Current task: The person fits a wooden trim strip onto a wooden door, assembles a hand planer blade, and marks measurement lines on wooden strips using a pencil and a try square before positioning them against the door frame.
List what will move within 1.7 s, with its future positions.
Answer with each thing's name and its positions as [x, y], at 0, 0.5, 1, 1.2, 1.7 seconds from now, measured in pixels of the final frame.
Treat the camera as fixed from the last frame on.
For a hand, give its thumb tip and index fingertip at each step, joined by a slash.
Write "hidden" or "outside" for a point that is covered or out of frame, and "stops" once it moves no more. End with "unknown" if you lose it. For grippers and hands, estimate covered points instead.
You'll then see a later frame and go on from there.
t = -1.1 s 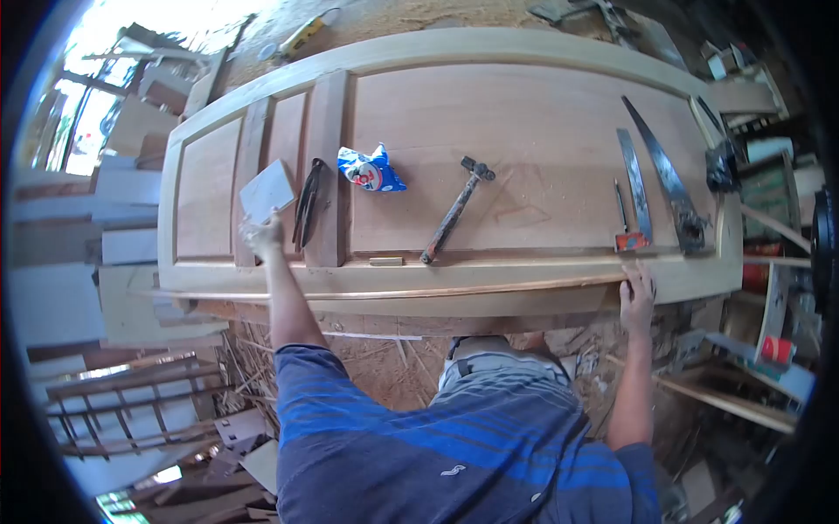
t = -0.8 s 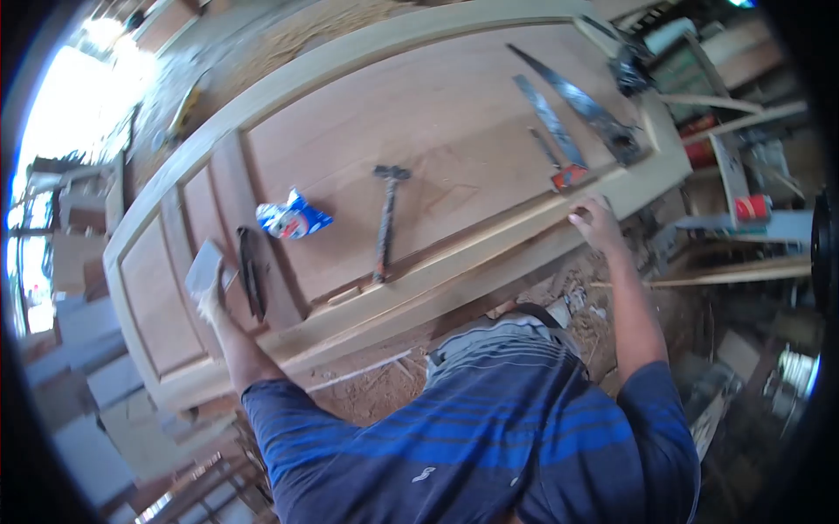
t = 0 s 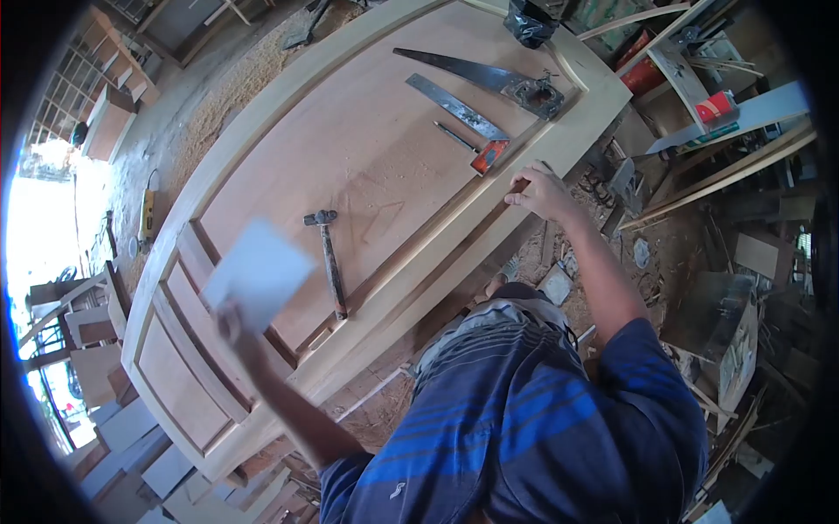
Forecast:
white square board: [258, 275] [505, 199] stops
long wooden trim strip: [378, 338] [443, 288] [416, 312] [418, 310] [402, 301]
left hand: [228, 305]/[233, 297] [486, 193]/[467, 171] [369, 366]/[357, 363] [354, 374]/[347, 370] [347, 353]/[336, 354]

